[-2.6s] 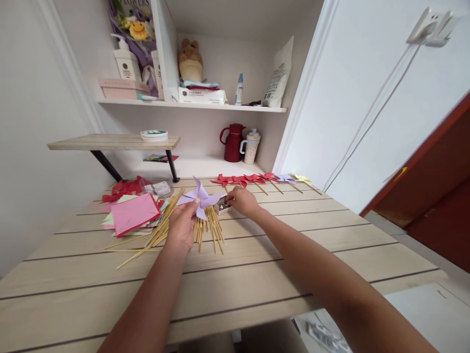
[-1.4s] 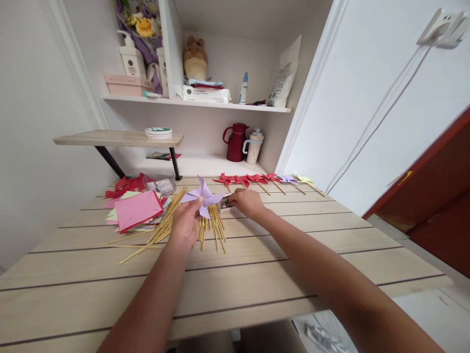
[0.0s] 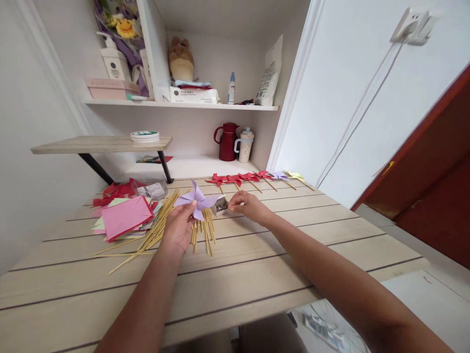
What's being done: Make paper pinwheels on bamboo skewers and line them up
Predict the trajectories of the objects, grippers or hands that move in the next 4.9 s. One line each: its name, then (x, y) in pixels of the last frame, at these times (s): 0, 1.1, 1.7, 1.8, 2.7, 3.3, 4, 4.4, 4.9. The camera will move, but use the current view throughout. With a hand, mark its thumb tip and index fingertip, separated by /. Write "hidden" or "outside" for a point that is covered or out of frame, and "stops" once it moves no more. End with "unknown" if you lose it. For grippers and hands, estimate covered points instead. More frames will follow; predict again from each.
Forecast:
purple paper pinwheel: (198, 201) (205, 200) (220, 206) (224, 208) (232, 211) (235, 211) stops
left hand: (201, 202)/(196, 203) (206, 203)/(202, 202) (221, 208)/(217, 205) (225, 211)/(221, 206) (230, 215)/(226, 213) (231, 214)/(229, 214) (232, 214)/(228, 213) (233, 214)/(228, 214) (233, 213)/(231, 210)
right hand: (230, 209)/(228, 211) (235, 215)/(231, 214) (239, 206)/(234, 200) (237, 209)/(233, 201) (235, 216)/(232, 212) (235, 214)/(236, 216) stops

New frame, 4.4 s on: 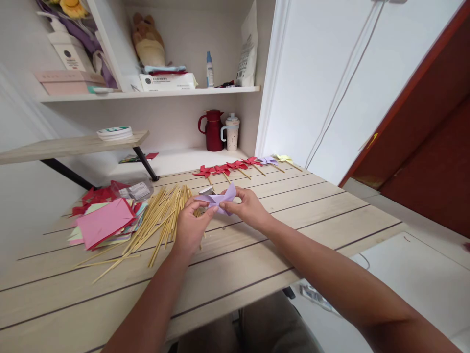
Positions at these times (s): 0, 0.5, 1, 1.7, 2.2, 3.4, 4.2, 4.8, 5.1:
purple paper pinwheel: (220, 200) (219, 200) (216, 199) (200, 195) (198, 195) stops
left hand: (217, 206)/(213, 207) (217, 206)/(216, 202) (214, 205)/(211, 202) (199, 200)/(194, 199) stops
right hand: (220, 205)/(223, 205) (220, 206)/(221, 206) (220, 200)/(222, 201) (227, 224)/(227, 223) (223, 224)/(222, 227) (218, 223)/(217, 220) (225, 239)/(229, 233) (221, 231)/(222, 230) (222, 227)/(217, 224)

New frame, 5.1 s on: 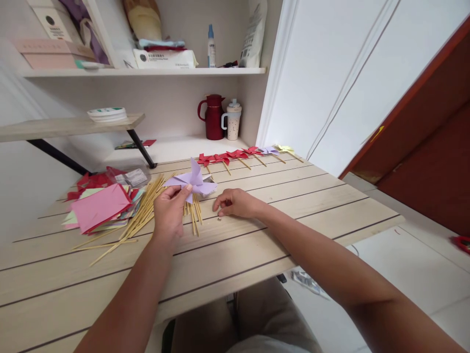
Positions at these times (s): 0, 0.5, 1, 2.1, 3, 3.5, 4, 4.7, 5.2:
small metal thumbtack: (220, 219) (221, 218) (222, 218) hidden (205, 187) (202, 192) (203, 192) (204, 190) hidden
right hand: (219, 215)/(215, 212) (224, 210)/(218, 213) (226, 217)/(219, 219) (223, 220)/(223, 220) (204, 187)/(208, 187) (201, 190)/(203, 191) (202, 191)/(204, 191) stops

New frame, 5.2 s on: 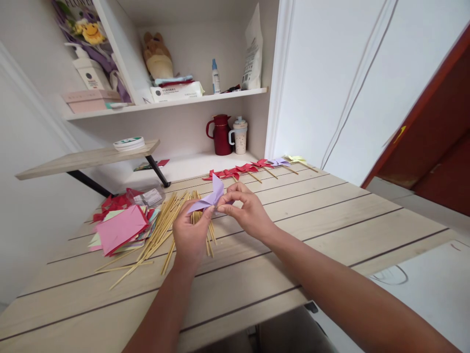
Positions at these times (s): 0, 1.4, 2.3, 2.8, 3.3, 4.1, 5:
purple paper pinwheel: (213, 196) (214, 197) (216, 192) (216, 196) (217, 197) (221, 211) (220, 203)
left hand: (212, 207)/(209, 202) (211, 207)/(211, 208) (210, 207)/(213, 207) (209, 208)/(211, 205) (208, 208)/(212, 205) (212, 213)/(217, 211) (207, 207)/(210, 207)
right hand: (217, 207)/(218, 208) (217, 205)/(220, 206) (216, 203)/(221, 205) (218, 204)/(227, 191) (216, 204)/(217, 201) (221, 207)/(216, 202) (219, 205)/(216, 193)

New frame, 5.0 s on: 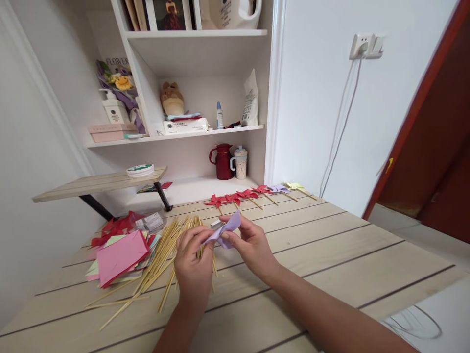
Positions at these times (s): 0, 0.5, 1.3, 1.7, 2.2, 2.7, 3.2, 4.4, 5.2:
purple paper pinwheel: (224, 231) (227, 231) (228, 246) (227, 242) (227, 242) (229, 234) (232, 252) (237, 222) (233, 233)
left hand: (212, 235)/(215, 235) (212, 238)/(219, 238) (216, 244)/(223, 243) (215, 241)/(222, 239) (217, 241)/(224, 240) (216, 238)/(219, 237) (220, 248)/(226, 247) (150, 231)/(155, 223) (186, 240)/(190, 241)
right hand: (223, 233)/(220, 221) (223, 233)/(224, 235) (228, 237)/(228, 238) (229, 237)/(229, 239) (229, 237)/(229, 233) (226, 239)/(227, 229) (231, 242)/(230, 243) (236, 224)/(242, 224) (233, 232)/(238, 230)

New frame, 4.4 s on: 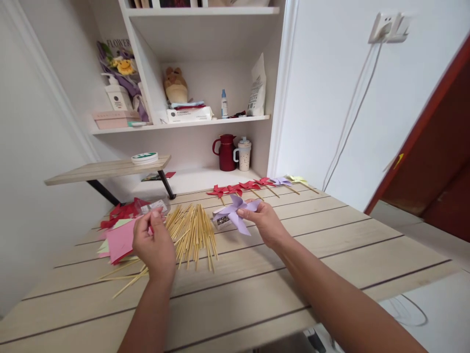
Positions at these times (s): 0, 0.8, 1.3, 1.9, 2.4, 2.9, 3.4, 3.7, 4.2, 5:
purple paper pinwheel: (238, 211) (234, 220) (232, 223) (233, 223) (232, 223) (231, 224) (232, 224) (234, 226) (236, 231) (235, 236)
bamboo skewer: (142, 273) (142, 273) (142, 273) hidden hidden hidden (169, 266) (173, 265) (171, 265) (178, 260)
left hand: (155, 215)/(160, 209) (188, 227)/(192, 227) (170, 225)/(174, 222) (175, 237)/(176, 237) (175, 232)/(175, 236) (176, 231)/(176, 234) (203, 222)/(206, 229) (202, 217)/(207, 219) (205, 221)/(209, 217) (218, 230)/(221, 223)
right hand: (237, 212)/(243, 212) (234, 220)/(239, 218) (232, 224)/(236, 221) (233, 222)/(237, 219) (233, 221)/(237, 218) (232, 223)/(236, 220) (232, 224)/(235, 220) (235, 226)/(237, 220) (242, 226)/(238, 229) (239, 226)/(235, 229)

